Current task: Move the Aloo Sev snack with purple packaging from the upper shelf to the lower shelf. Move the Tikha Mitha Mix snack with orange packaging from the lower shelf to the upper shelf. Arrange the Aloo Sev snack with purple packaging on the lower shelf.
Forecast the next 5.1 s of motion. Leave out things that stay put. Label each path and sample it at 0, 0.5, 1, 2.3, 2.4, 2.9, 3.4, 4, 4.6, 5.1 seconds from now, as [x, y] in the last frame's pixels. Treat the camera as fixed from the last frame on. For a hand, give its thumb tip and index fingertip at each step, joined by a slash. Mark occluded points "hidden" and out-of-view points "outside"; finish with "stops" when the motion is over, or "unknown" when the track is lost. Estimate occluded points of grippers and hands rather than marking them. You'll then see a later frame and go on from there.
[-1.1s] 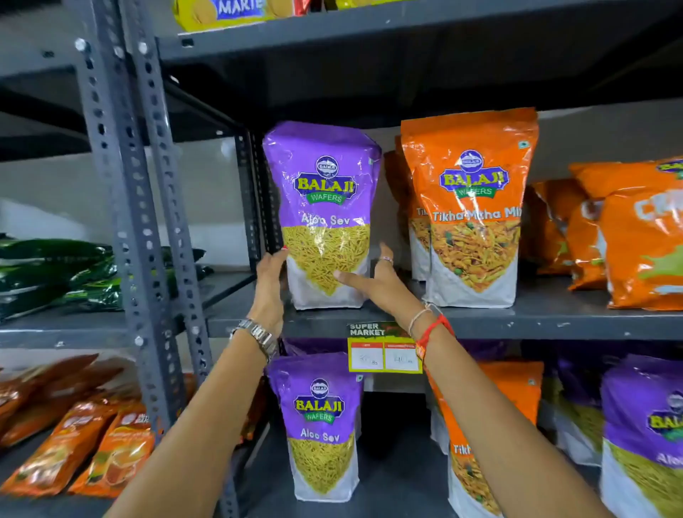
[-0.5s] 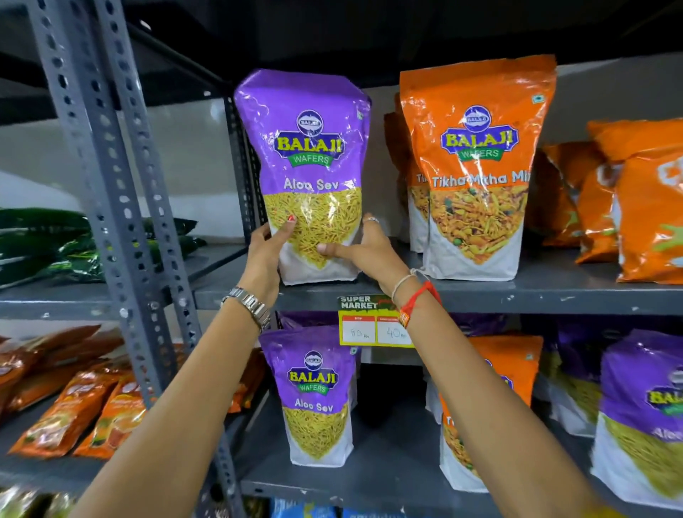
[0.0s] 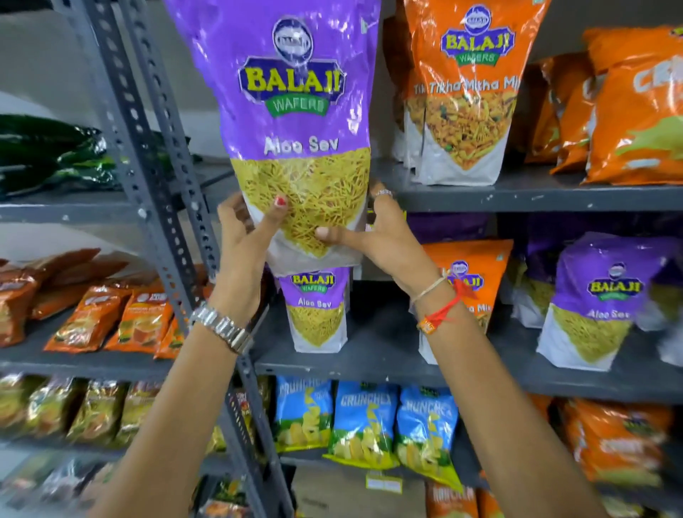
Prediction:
purple Aloo Sev snack bag: [293, 123] [322, 329] [364, 307] [373, 304] stops
orange Tikha Mitha Mix snack bag: [461, 299] [461, 299] [461, 299] [455, 297] [457, 299] [478, 299] [426, 152] [321, 72] [309, 83] [322, 109]
left hand: [280, 199]/[259, 190] [325, 390]/[300, 376] [367, 353]/[341, 343] [448, 324]/[419, 313] [449, 329]/[421, 316] [466, 336]/[445, 317] [401, 206]/[382, 187] [308, 111]/[296, 110] [302, 118]/[285, 119] [299, 226]/[297, 227]
right hand: [321, 237]/[338, 191] [353, 403]/[357, 359] [383, 365]/[393, 333] [455, 339]/[466, 325] [458, 341]/[470, 326] [480, 350]/[495, 333] [426, 231]/[441, 214] [325, 123]/[347, 132] [321, 131]/[341, 130] [432, 256]/[434, 251]

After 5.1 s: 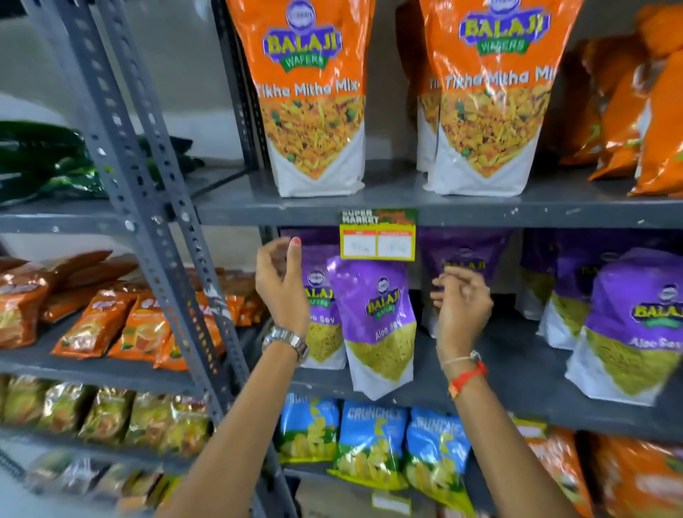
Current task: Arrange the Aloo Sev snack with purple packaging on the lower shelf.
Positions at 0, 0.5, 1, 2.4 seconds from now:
purple Aloo Sev snack bag: [377, 323] [375, 322] [423, 316] [475, 313]
left hand: [294, 243]/[291, 243] [355, 332]/[338, 332] [399, 320]/[398, 317] [447, 317]/[446, 322]
right hand: [445, 276]/[447, 270] [388, 323]/[394, 320] [430, 340]/[436, 334] [481, 344]/[489, 336]

